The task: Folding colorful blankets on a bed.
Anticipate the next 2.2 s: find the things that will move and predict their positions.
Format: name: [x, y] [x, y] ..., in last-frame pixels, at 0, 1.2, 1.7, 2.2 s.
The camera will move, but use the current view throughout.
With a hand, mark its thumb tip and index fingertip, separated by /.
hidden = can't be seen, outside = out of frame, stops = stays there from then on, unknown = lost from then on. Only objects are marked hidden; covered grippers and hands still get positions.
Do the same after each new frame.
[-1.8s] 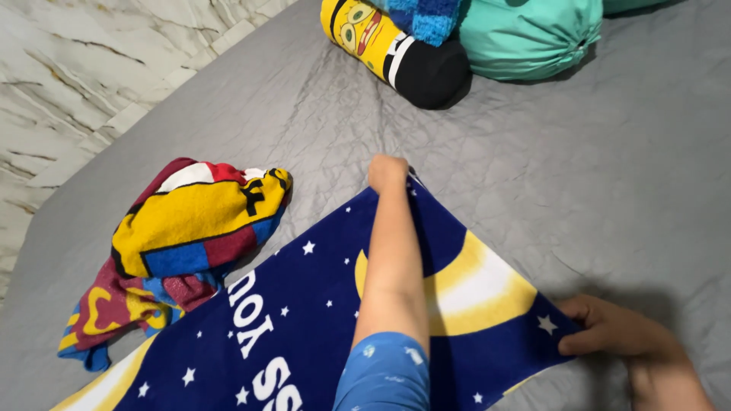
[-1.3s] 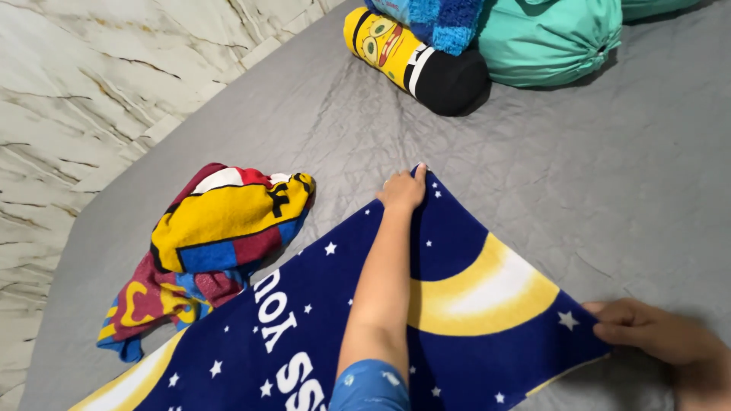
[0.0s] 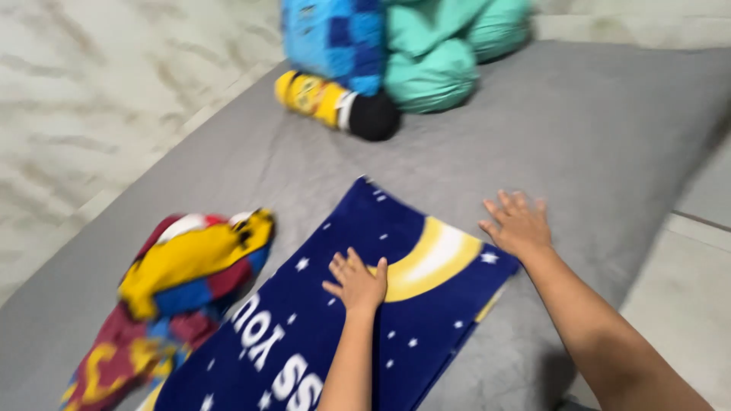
left hand: [388, 261]/[353, 248] [561, 306]/[544, 261] [394, 270]/[361, 253] [368, 274]/[355, 255]

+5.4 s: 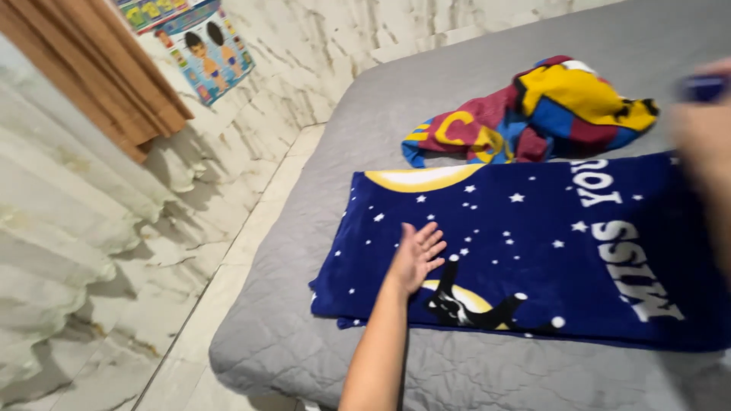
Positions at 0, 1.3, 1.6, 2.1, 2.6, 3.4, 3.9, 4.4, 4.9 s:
navy blanket with moons and stars: hidden [466, 252] [460, 255] [457, 246] [448, 253] [448, 253] [448, 253] [448, 253] [430, 256]
left hand: [414, 229]/[435, 225] [354, 249]/[349, 256] [351, 247]/[349, 256] [345, 267]/[341, 277] [417, 233]/[396, 219] [342, 214]/[316, 208] [454, 210]/[448, 189] [374, 183]/[355, 182] [354, 177]/[350, 182]

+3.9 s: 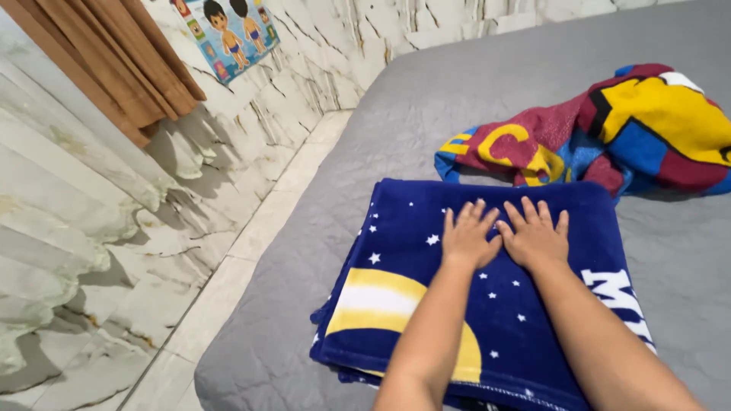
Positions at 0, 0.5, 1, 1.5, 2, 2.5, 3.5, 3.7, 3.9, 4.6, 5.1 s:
navy blanket with moons and stars: [485, 297] [485, 297] [468, 288] [468, 288] [468, 286] [479, 289] [501, 300] [492, 297] [488, 284] [478, 318] [478, 318]
left hand: [500, 232]/[495, 204] [404, 187]/[382, 184] [381, 179]/[375, 183] [377, 174]/[378, 180] [380, 180]/[363, 170] [424, 191]/[411, 176] [370, 273]/[355, 289] [364, 285]/[355, 293] [356, 278]/[345, 284] [410, 249]/[394, 231] [400, 249]/[385, 226]
right hand: [500, 223]/[510, 199] [505, 223]/[523, 194] [535, 174]/[552, 187] [566, 187]/[577, 184] [554, 191]/[565, 186] [505, 205]/[525, 179] [570, 263]/[598, 234] unknown

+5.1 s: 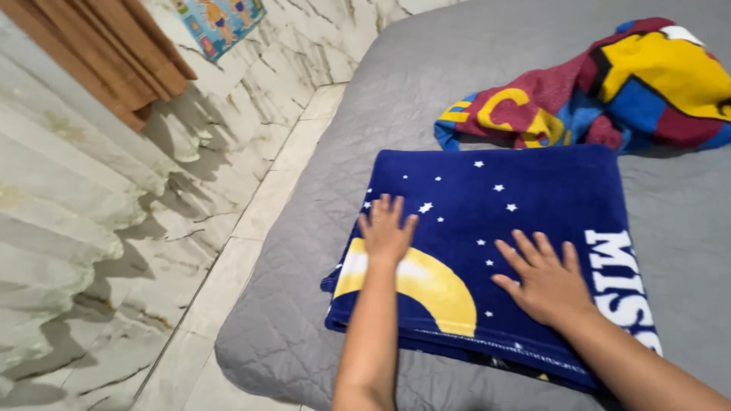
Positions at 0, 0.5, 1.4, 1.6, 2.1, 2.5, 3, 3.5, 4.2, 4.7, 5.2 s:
navy blanket with moons and stars: [491, 257] [491, 257] [491, 257] [491, 257] [491, 257] [491, 257] [491, 257] [491, 257] [491, 273] [497, 273] [521, 284]
left hand: [411, 216]/[395, 196] [475, 162]/[464, 137] [412, 129]/[409, 116] [454, 113]/[467, 92] [465, 142]/[475, 131] [469, 184]/[477, 173] [532, 305]/[521, 261] [593, 325]/[566, 258] [569, 349]/[576, 314] [578, 359]/[590, 331] outside
right hand: [497, 281]/[501, 241] [499, 169]/[526, 138] [653, 217]/[640, 205] [662, 216]/[629, 211] [678, 218]/[628, 210] [652, 230]/[610, 223] [582, 204]/[599, 170] [588, 240]/[597, 207] [564, 168]/[575, 155] [570, 163]/[581, 157] [644, 163]/[639, 169]

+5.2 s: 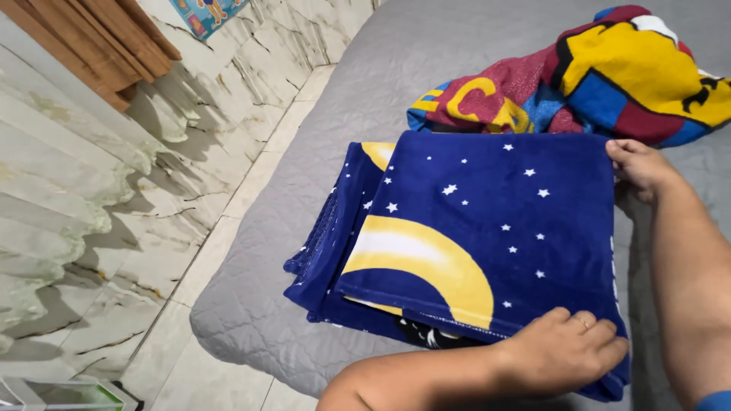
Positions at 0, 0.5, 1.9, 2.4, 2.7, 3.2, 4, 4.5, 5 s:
navy blanket with moons and stars: [480, 245] [477, 234] [481, 232] [469, 228] [481, 225] [475, 224] [470, 225] [470, 220] [475, 231]
left hand: [600, 364]/[622, 342] [351, 223]/[330, 220] [380, 236]/[366, 247] [360, 206]/[349, 209] [351, 216]/[348, 224] [359, 214]/[349, 213] [325, 217]/[311, 218] [354, 131]/[353, 143] [401, 113]/[383, 113]
right hand: [607, 142]/[604, 148] [505, 279]/[491, 236] [515, 246]/[530, 206] [443, 208]/[444, 175] [448, 207]/[449, 175] [447, 209]/[449, 177] [446, 205]/[449, 174] [432, 191]/[439, 153] [438, 195]/[444, 160]

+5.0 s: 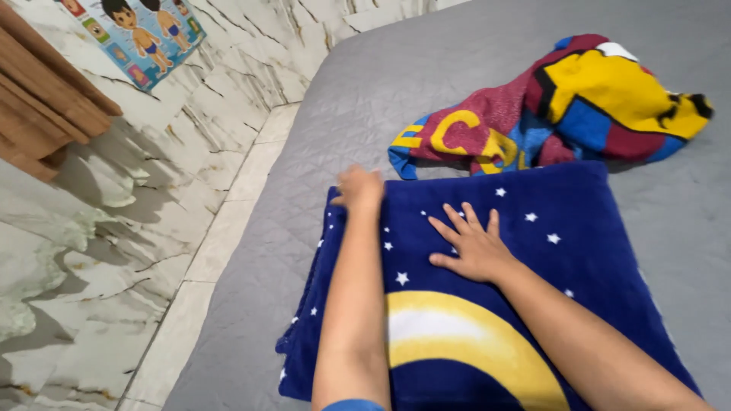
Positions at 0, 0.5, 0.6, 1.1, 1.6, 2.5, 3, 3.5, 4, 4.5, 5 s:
navy blanket with moons and stars: [480, 297] [480, 297] [480, 297] [484, 300] [490, 275] [414, 262] [418, 263] [398, 270] [398, 267] [549, 285] [700, 358]
left hand: [377, 172]/[357, 172] [450, 196]/[429, 183] [431, 177]/[421, 163] [447, 172]/[449, 153] [431, 219]/[451, 225] [310, 272]/[359, 266] [361, 190]/[353, 185] [340, 240]/[319, 246] [335, 241]/[326, 268] [504, 213]/[461, 227] [729, 234]/[686, 182]
right hand: [434, 260]/[434, 219] [606, 237]/[607, 208] [647, 250]/[630, 230] [660, 283]/[617, 297] [583, 212]/[569, 198] [377, 271]/[380, 223] [370, 264]/[368, 237] [379, 211]/[382, 174] [409, 188]/[422, 190] [647, 233]/[666, 251] outside

